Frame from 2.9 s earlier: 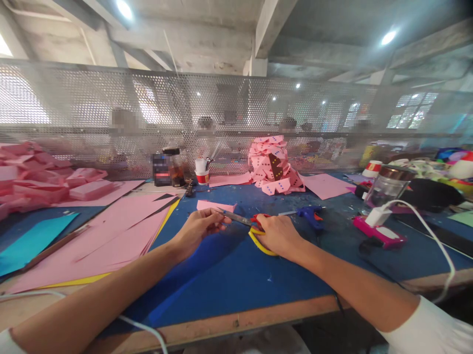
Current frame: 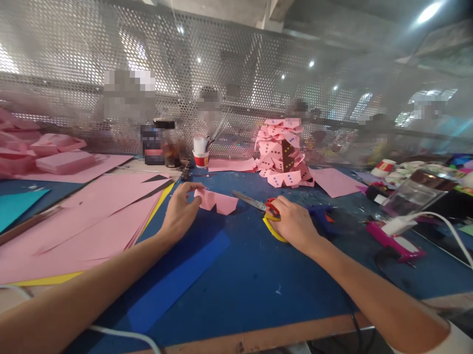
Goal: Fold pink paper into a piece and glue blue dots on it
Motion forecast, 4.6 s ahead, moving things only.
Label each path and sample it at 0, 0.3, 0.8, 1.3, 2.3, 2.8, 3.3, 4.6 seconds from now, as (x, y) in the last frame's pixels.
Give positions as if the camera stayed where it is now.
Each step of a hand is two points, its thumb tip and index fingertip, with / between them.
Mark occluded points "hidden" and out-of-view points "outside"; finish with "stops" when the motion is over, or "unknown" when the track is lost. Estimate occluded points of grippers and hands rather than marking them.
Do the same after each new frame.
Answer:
dark blue paper sheet: (180, 277) (180, 277) (180, 277) (180, 277) (199, 256) (202, 256) (204, 254) hidden
left hand: (199, 198)/(205, 187) (202, 201)/(203, 181) (202, 198)/(208, 184) (204, 200)/(213, 193) (196, 271)/(192, 232) (190, 278)/(194, 235) (194, 274)/(197, 236) unknown
right hand: (271, 211)/(271, 211) (269, 212)/(270, 213) (270, 216)/(271, 220) (269, 221)/(272, 224) (270, 218)/(271, 221) stops

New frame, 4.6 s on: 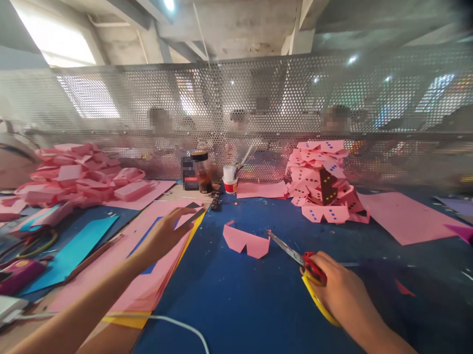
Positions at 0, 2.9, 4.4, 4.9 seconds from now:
red and yellow handled scissors: (303, 263) (287, 223) stops
right hand: (307, 271)/(307, 271) (307, 258)/(305, 248) (308, 261)/(309, 251) (308, 262)/(308, 252)

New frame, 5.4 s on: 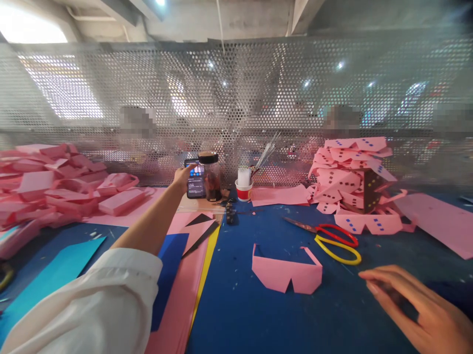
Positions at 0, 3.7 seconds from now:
right hand: (370, 293)/(365, 277) (380, 297)/(368, 284)

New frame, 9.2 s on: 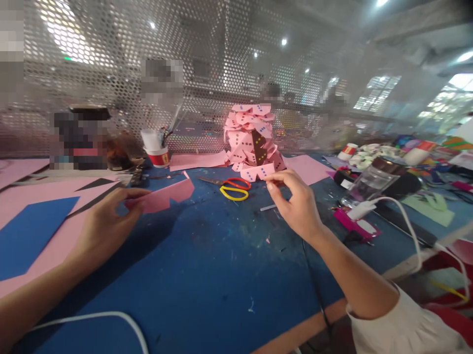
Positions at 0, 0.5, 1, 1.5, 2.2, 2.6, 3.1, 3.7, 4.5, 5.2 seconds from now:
pink folded paper glasses: (164, 197) (163, 197) (165, 197) (166, 197) (163, 197) (164, 194) (178, 199) (179, 202) (191, 212) (191, 215)
blue hot glue gun: (295, 210) (295, 210) (294, 208) (293, 206) (292, 178) (276, 178) (263, 191) (253, 207) (246, 224) (240, 227)
right hand: (275, 184)/(266, 181) (282, 196)/(276, 199) (295, 202)/(296, 199) (295, 212)/(299, 202) (303, 194)/(299, 198) (272, 193)/(282, 212) (256, 208)/(245, 205) (242, 223)/(237, 223) (235, 237)/(238, 234) (234, 242)/(237, 234)

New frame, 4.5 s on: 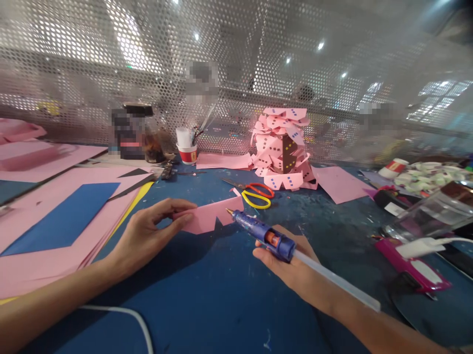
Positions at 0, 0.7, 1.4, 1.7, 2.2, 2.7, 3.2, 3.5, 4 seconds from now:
pink folded paper glasses: (212, 215) (213, 218) (212, 219) (212, 219) (212, 220) (212, 221) (212, 220) (208, 213) (194, 196)
blue hot glue gun: (266, 236) (259, 238) (257, 240) (257, 239) (257, 241) (257, 241) (257, 240) (264, 233) (280, 216)
left hand: (193, 216)/(193, 209) (193, 220)/(194, 212) (194, 220)/(196, 214) (194, 220)/(196, 214) (194, 220)/(196, 214) (194, 220)/(195, 214) (194, 219)/(195, 213) (190, 214)/(192, 208) (180, 198)/(181, 195)
right hand: (257, 252)/(260, 249) (253, 256)/(257, 247) (256, 257)/(259, 249) (257, 257)/(260, 250) (260, 257)/(261, 250) (262, 257)/(261, 251) (260, 256)/(260, 249) (254, 249)/(261, 249) (266, 234)/(269, 243)

